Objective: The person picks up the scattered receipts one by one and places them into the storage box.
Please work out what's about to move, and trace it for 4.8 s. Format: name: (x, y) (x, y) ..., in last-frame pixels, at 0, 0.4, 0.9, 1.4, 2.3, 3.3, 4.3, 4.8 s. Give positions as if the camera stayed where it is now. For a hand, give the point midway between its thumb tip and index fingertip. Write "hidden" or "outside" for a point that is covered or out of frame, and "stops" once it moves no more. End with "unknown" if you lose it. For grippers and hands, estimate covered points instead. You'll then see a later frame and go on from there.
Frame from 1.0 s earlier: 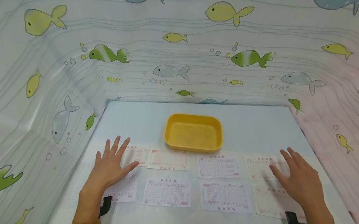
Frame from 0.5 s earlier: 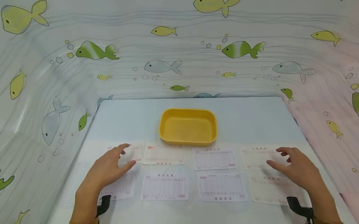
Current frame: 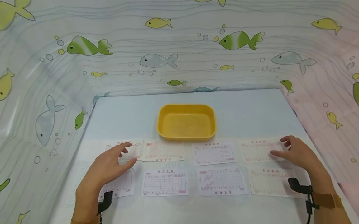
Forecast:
left hand: (130, 154) (144, 143) (160, 136) (158, 136) (160, 136) stops
right hand: (274, 148) (272, 147) (271, 144) (269, 143) (270, 145) (274, 145) stops

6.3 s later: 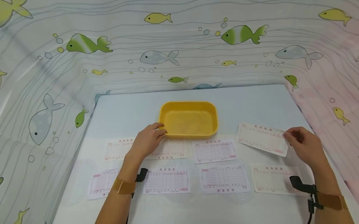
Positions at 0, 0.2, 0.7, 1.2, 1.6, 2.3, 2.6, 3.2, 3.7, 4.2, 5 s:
white receipt with red print: (263, 139) (261, 139) (260, 136) (260, 134) (260, 133) (255, 126) (253, 126) (244, 119) (234, 119) (218, 118) (204, 120)
right hand: (284, 134) (283, 133) (283, 131) (284, 131) (284, 129) (280, 123) (277, 121) (267, 116) (254, 113) (237, 110) (220, 111)

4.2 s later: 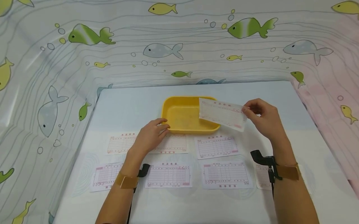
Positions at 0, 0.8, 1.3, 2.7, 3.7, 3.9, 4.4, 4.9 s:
white receipt with red print: (223, 114) (208, 116) (201, 117) (189, 120) stops
right hand: (242, 107) (224, 107) (215, 108) (199, 111) (202, 112) (212, 116) (245, 127) (250, 129)

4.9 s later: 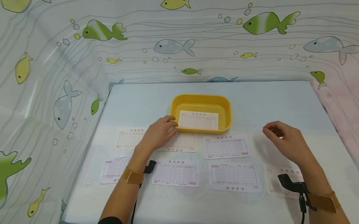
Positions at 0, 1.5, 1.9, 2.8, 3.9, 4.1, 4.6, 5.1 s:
right hand: (263, 131) (276, 146) (276, 151) (275, 160) (273, 169) stops

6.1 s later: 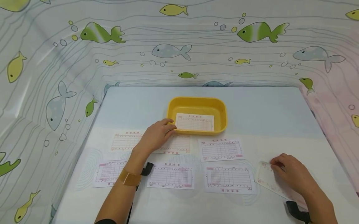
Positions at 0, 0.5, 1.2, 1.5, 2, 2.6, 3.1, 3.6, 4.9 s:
white receipt with red print: (282, 182) (279, 179) (275, 171) (273, 167) (270, 164) (266, 155) (262, 149) (258, 142) (245, 136)
right hand: (269, 168) (270, 165) (270, 157) (270, 155) (267, 152) (265, 147) (261, 143) (258, 138) (245, 134)

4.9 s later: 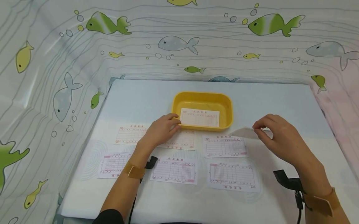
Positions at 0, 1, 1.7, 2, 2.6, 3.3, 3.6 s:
white receipt with red print: (252, 134) (244, 127) (233, 121) (224, 119) (214, 117) (207, 117) (202, 117)
right hand: (253, 132) (244, 124) (233, 117) (225, 115) (215, 112) (206, 112) (202, 112)

